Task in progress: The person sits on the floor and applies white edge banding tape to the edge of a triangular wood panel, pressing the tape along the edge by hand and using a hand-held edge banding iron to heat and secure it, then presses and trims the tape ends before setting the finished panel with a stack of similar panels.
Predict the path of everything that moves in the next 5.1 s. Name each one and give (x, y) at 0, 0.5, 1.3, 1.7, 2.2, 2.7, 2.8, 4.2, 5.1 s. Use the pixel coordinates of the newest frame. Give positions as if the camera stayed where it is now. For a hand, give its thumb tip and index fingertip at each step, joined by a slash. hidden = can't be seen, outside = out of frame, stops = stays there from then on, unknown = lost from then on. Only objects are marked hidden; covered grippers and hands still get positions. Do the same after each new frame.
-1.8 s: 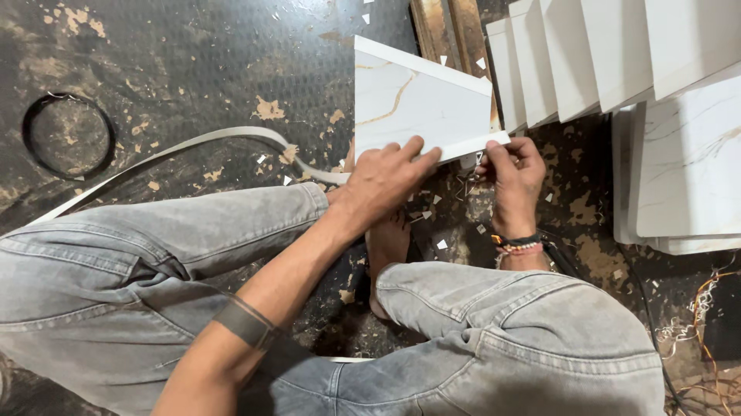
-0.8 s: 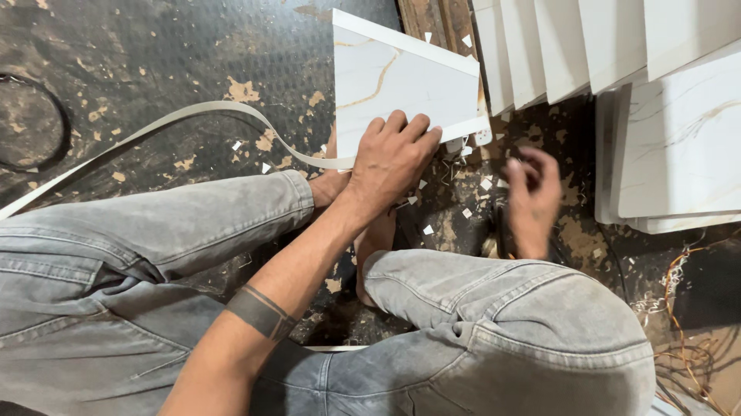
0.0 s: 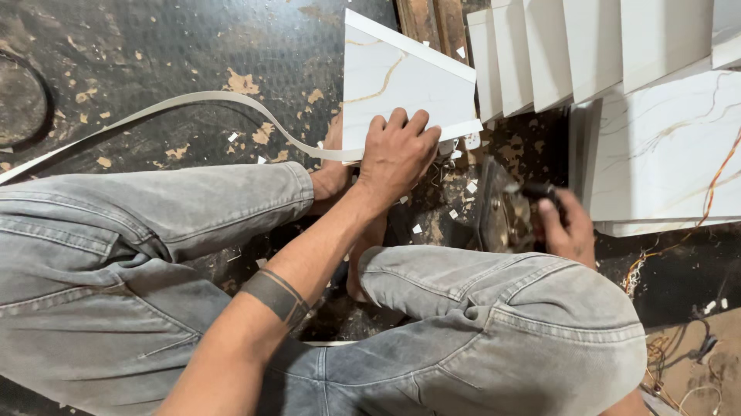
white marble-patterned trapezoid panel: (404, 83) (404, 87) (400, 93) (404, 94) (393, 82) (392, 97) (396, 97) (379, 72) (379, 72)
long white edge banding strip: (214, 95) (198, 100) (195, 101) (194, 100) (164, 113) (163, 114) (163, 115) (143, 117) (156, 143)
metal iron with black handle: (515, 210) (499, 168) (456, 145) (485, 145) (403, 146) (453, 142) (465, 140) (351, 160) (347, 162)
left hand: (432, 144)/(429, 136) (434, 146)/(431, 140) (399, 161)/(401, 156) (399, 159)/(400, 152) (355, 163)/(356, 155) (354, 165)/(355, 160) (357, 165)/(357, 162) (340, 156)/(335, 154) (347, 143)/(338, 121)
right hand: (543, 205)/(539, 197) (514, 136)/(521, 130) (467, 122)/(481, 119) (491, 112)/(511, 113) (409, 111)/(436, 115) (463, 104)/(481, 108) (476, 102)/(495, 104) (366, 111)/(387, 113) (367, 109)/(389, 112)

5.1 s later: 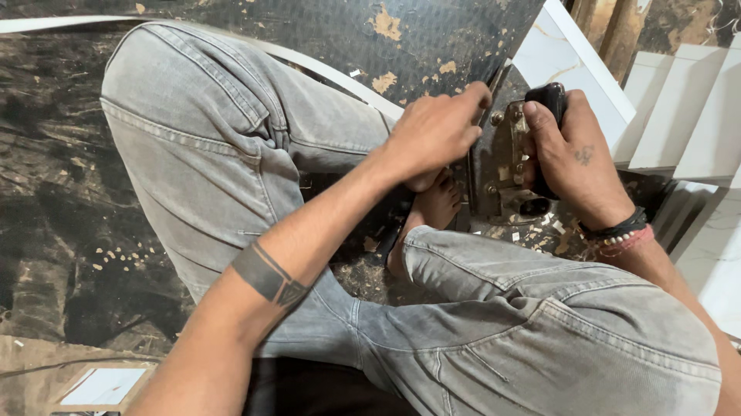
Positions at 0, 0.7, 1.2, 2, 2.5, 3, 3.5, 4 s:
white marble-patterned trapezoid panel: (563, 69) (563, 69) (563, 69) (571, 83) (569, 95) (605, 118) (646, 109) (629, 94)
long white edge banding strip: (278, 51) (275, 17) (291, 58) (358, 84) stops
metal iron with black handle: (512, 148) (550, 153) (562, 157) (663, 150) outside outside (678, 274) outside
left hand: (473, 128)/(475, 104) (428, 127)/(433, 121) (421, 124)/(423, 118) (478, 141)/(472, 134) (479, 151)/(473, 142) (489, 162)/(482, 149) (507, 161)/(517, 134) (493, 140)/(503, 121)
right hand: (530, 106)/(541, 117) (534, 109)/(544, 122) (535, 110)/(544, 122) (553, 123)/(563, 132) (593, 148)/(599, 156) (655, 188)/(647, 197) (584, 266)/(582, 274) (599, 222)/(610, 217)

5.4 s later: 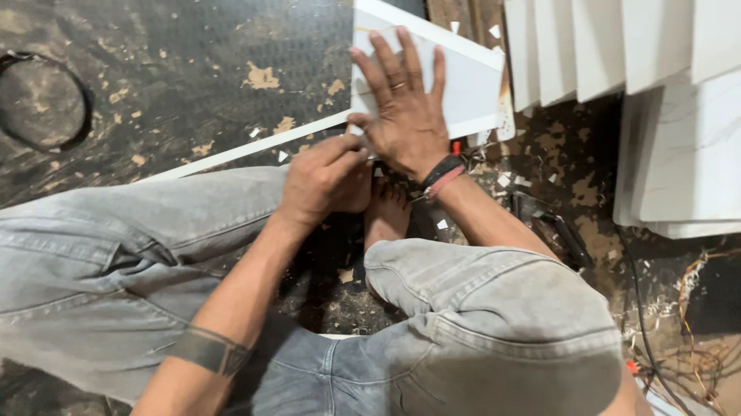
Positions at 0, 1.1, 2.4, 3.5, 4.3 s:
left hand: (364, 162)/(365, 154) (375, 180)/(408, 148) (371, 199)/(401, 162) (325, 203)/(337, 169) (358, 164)/(362, 163)
right hand: (355, 121)/(366, 56) (491, 48)/(524, 15) (542, 64)/(512, 54) (498, 124)/(485, 118) (486, 125)/(504, 128)

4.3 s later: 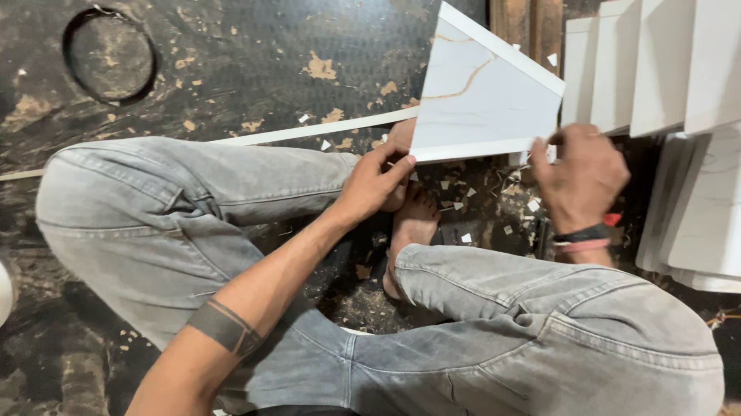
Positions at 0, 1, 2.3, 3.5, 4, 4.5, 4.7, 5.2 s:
white marble-patterned trapezoid panel: (484, 95) (485, 95) (480, 100) (481, 131) (477, 129) (483, 127) (482, 134) (482, 134)
long white edge banding strip: (295, 132) (295, 132) (295, 132) (279, 137) (29, 171) (211, 177) (337, 181) (514, 101)
left hand: (412, 159)/(413, 160) (429, 156)/(423, 145) (423, 158)/(416, 160) (380, 134)/(380, 109) (386, 125)/(382, 109) outside (530, 119)/(525, 101) (405, 71)/(407, 71)
right hand: (540, 143)/(558, 149) (490, 146)/(550, 126) (540, 146)/(551, 132) (558, 135)/(555, 127) (556, 152)/(558, 144) (558, 144)/(549, 136) (530, 129)/(510, 120) (575, 148)/(575, 137)

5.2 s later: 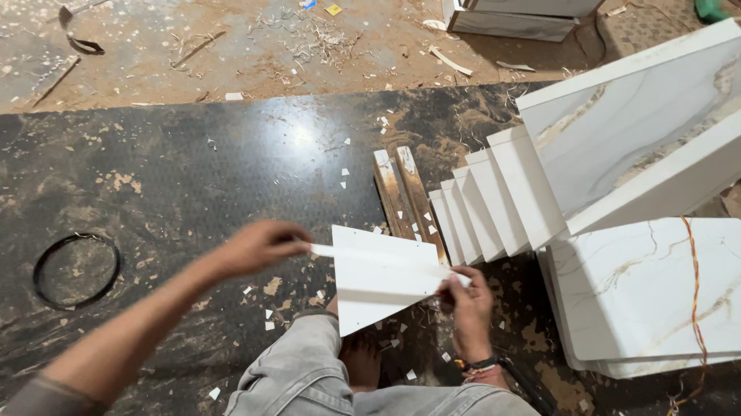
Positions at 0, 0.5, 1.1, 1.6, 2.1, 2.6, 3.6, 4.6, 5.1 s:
long white edge banding strip: (376, 259) (213, 138) (156, 179) (182, 163) (179, 167) (175, 166) (176, 164) (176, 166) (182, 165)
left hand: (303, 249)/(309, 247) (88, 44)/(93, 22) (366, 256)/(371, 243) (364, 239)/(368, 230) (369, 246)/(385, 232) (377, 244)/(389, 232) stops
right hand: (451, 278)/(450, 270) (438, 263)/(436, 258) (425, 257)/(424, 255) (425, 249)/(428, 242) (421, 251)/(424, 244) stops

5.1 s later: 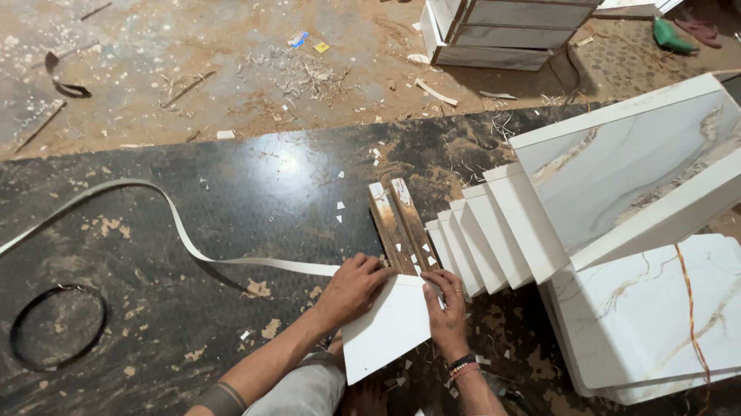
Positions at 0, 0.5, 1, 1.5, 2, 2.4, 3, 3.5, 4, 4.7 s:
long white edge banding strip: (177, 222) (182, 224) (192, 235) (180, 236) (174, 242) (176, 245) (174, 240) (169, 236) (168, 234) (173, 245)
metal iron with black handle: (509, 398) (509, 398) (509, 398) (505, 406) (434, 342) (384, 295) (365, 287) (371, 283) (366, 283) (347, 281)
left hand: (383, 286)/(392, 271) (401, 286)/(405, 275) (399, 291)/(407, 279) (404, 288)/(409, 278) (406, 287)/(409, 278) (401, 285)/(401, 274) (359, 280)/(362, 275) stops
right hand: (425, 286)/(423, 276) (424, 287)/(423, 278) (480, 343)/(485, 328) (520, 414)/(535, 398) (493, 313)/(496, 308) (446, 263)/(462, 265) (423, 255)/(432, 258) (432, 253)/(442, 249) (419, 253)/(426, 250) (408, 248)/(417, 247)

